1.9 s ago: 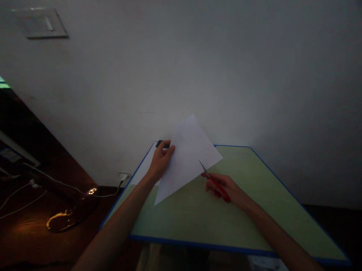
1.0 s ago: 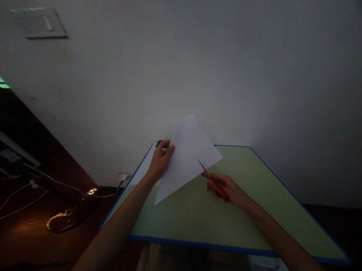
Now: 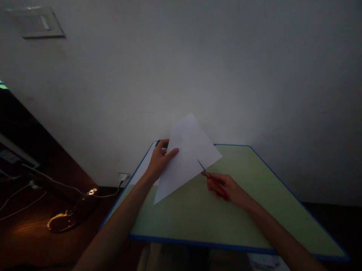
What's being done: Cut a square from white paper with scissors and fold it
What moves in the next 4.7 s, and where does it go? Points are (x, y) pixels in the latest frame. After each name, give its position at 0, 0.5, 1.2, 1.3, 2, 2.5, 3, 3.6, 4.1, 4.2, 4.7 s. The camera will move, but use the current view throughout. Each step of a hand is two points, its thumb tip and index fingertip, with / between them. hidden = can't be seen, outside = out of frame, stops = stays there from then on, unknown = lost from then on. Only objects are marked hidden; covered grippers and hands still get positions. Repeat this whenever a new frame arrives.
left hand: (179, 149)/(173, 143) (183, 155)/(174, 142) stops
right hand: (207, 182)/(204, 185) (207, 182)/(205, 184) (208, 182)/(200, 178) stops

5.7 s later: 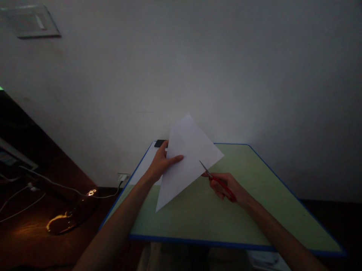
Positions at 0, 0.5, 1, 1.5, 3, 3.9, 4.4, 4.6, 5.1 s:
left hand: (184, 157)/(176, 144) (184, 157)/(178, 144) (188, 161)/(181, 145) (189, 162)/(183, 146) (183, 151)/(183, 146) (188, 158)/(183, 145) stops
right hand: (209, 181)/(200, 176) (209, 182)/(202, 182) (209, 181)/(212, 191) stops

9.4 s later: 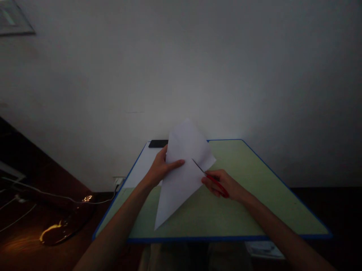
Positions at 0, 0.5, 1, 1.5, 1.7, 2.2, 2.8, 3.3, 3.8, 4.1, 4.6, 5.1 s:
right hand: (201, 179)/(209, 188) (201, 180)/(210, 188) (201, 181)/(209, 188) (202, 181)/(209, 187) (204, 181)/(210, 188) (207, 182)/(212, 188) (203, 181)/(209, 189) (202, 180)/(205, 188) (202, 179)/(207, 187) (200, 178)/(202, 182) (199, 178)/(204, 187) (199, 178)/(203, 187)

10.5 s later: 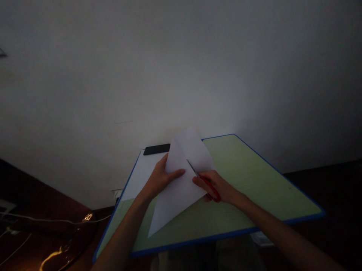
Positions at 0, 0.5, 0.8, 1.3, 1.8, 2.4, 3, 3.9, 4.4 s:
left hand: (185, 170)/(178, 154) (185, 170)/(177, 154) (185, 170)/(178, 154) (185, 170)/(177, 154) (184, 169)/(177, 154) (184, 169)/(177, 154) (185, 172)/(179, 155) (184, 168)/(184, 173) (186, 171)/(184, 176)

